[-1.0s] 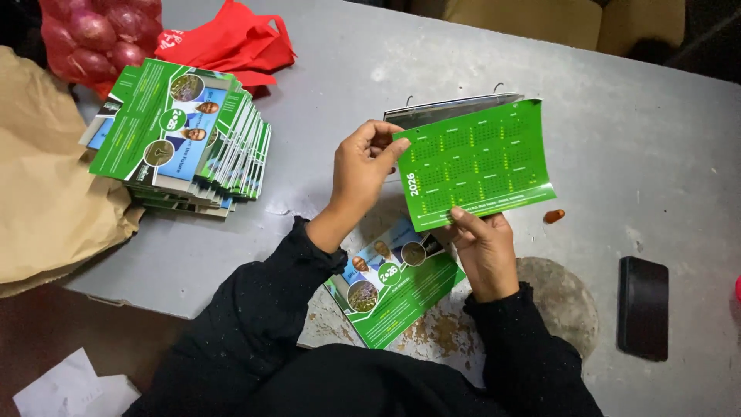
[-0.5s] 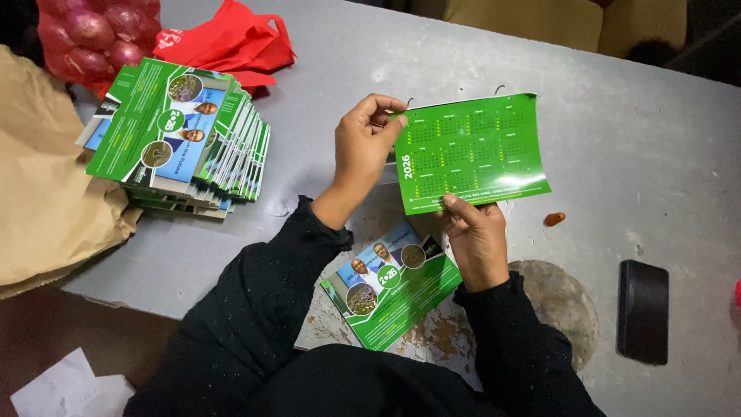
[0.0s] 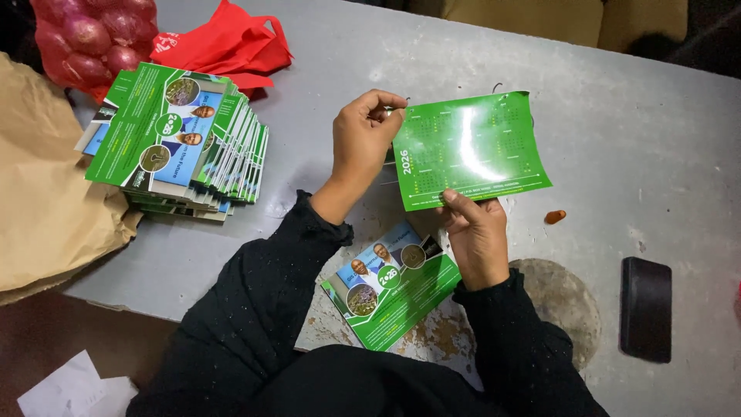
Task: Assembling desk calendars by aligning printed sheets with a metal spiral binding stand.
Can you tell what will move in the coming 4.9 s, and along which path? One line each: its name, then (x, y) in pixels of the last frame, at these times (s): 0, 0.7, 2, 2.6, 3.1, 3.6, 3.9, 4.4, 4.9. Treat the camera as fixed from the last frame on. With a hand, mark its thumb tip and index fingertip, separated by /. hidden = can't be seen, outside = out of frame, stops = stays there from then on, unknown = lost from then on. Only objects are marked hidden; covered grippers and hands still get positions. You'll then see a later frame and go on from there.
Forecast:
green 2026 year-overview calendar sheet: (469, 151) (469, 153) (460, 155) (462, 156) (455, 158) (448, 149) (446, 147) (443, 137) (441, 140)
left hand: (397, 115)/(402, 107) (399, 122)/(407, 114) (401, 131)/(403, 118) (401, 130)/(403, 118) (399, 131)/(395, 113) (398, 129)/(384, 112) (398, 128)/(385, 114) (387, 137)/(377, 121) (311, 233)/(303, 222)
right hand: (447, 195)/(459, 183) (467, 189)/(474, 180) (511, 96)/(516, 110) (514, 99)/(519, 110) (508, 107)/(513, 115) (504, 113)/(513, 113) (503, 114)/(514, 112) (502, 137)/(524, 120) (529, 246)/(543, 231)

